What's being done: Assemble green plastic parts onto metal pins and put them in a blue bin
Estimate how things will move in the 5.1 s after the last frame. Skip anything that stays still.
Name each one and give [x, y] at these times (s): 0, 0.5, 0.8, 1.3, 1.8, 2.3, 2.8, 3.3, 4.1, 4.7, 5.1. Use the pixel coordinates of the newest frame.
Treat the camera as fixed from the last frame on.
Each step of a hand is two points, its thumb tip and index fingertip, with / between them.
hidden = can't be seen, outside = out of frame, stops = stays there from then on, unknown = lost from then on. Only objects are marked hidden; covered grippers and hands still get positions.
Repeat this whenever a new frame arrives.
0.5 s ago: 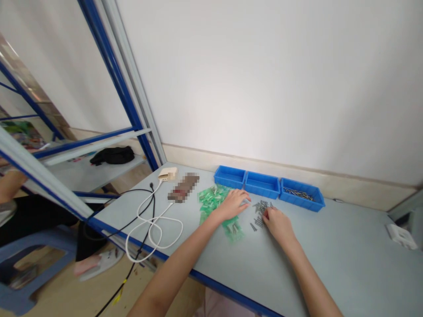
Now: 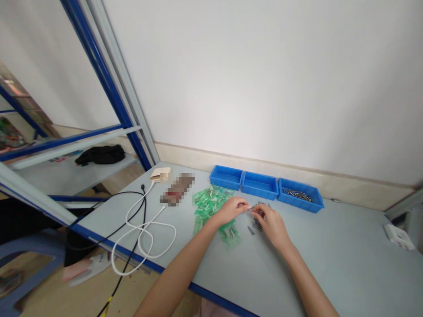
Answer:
blue bin of metal pins: [300, 196] [300, 196] [300, 196] [300, 196] [300, 196] [300, 196] [300, 196] [300, 196] [299, 194] [299, 195] [309, 220]
left hand: [251, 207]/[248, 212] [252, 209]/[251, 214] [252, 206]/[250, 211] [252, 205]/[249, 213] [254, 205]/[248, 214] [254, 206]/[250, 214] [254, 206]/[252, 212] [201, 189]/[202, 185] [180, 193]/[179, 189] [260, 202]/[264, 196] [289, 221]/[294, 219]
right hand: [254, 212]/[253, 215] [254, 210]/[255, 211] [257, 208]/[256, 211] [257, 206]/[259, 220] [257, 206]/[259, 218] [257, 207]/[258, 218] [256, 208]/[257, 217] [302, 189]/[300, 197] [312, 194]/[310, 194] [307, 202]/[302, 200] [323, 232]/[317, 228]

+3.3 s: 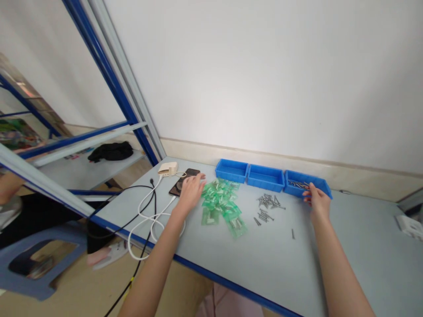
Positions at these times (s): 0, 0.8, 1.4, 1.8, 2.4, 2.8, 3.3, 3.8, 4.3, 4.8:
blue bin of metal pins: [307, 186] [306, 185] [305, 186] [315, 210] [317, 220] [324, 226] [322, 224] [319, 221] [319, 201] [308, 185]
metal pin: hidden hidden hidden hidden hidden hidden hidden hidden [349, 201] [320, 204]
left hand: [207, 182]/[207, 178] [186, 186]/[185, 182] [265, 194]/[269, 187] [294, 211]/[299, 209] [299, 230]/[306, 226] [302, 238]/[305, 237] [304, 237]/[306, 235] [302, 231]/[307, 229] [300, 203]/[301, 204] [303, 191]/[301, 182]
right hand: [309, 180]/[305, 188] [319, 185]/[317, 185] [313, 193]/[308, 191] [330, 222]/[323, 218] [333, 231]/[328, 228] [337, 234]/[334, 236] [324, 234]/[323, 235] [326, 230]/[325, 234] [354, 203]/[351, 206] [318, 208]/[319, 203]

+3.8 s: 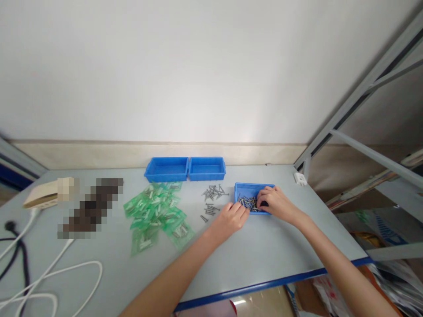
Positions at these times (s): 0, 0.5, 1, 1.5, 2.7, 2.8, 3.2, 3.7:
blue bin of metal pins: [254, 199] [253, 181] [244, 170] stops
small pale plastic part: hidden hidden hidden [204, 192] [206, 196] [207, 196] [200, 196] [216, 176]
metal pin: hidden [271, 178] [254, 185] [207, 193] [209, 196] [209, 196] [204, 196] [218, 175]
left hand: [243, 215]/[247, 210] [240, 188]/[241, 188] [240, 178]/[239, 170] [205, 191]/[205, 196] [206, 194]/[206, 199] [206, 195]/[205, 202] [203, 194]/[202, 199] [149, 196]/[148, 191]
right hand: [259, 205]/[259, 208] [274, 179]/[273, 181] [253, 190]/[253, 183] [207, 193]/[207, 193] [208, 195]/[209, 200] [208, 195]/[210, 203] [205, 197]/[206, 202] [216, 178]/[217, 177]

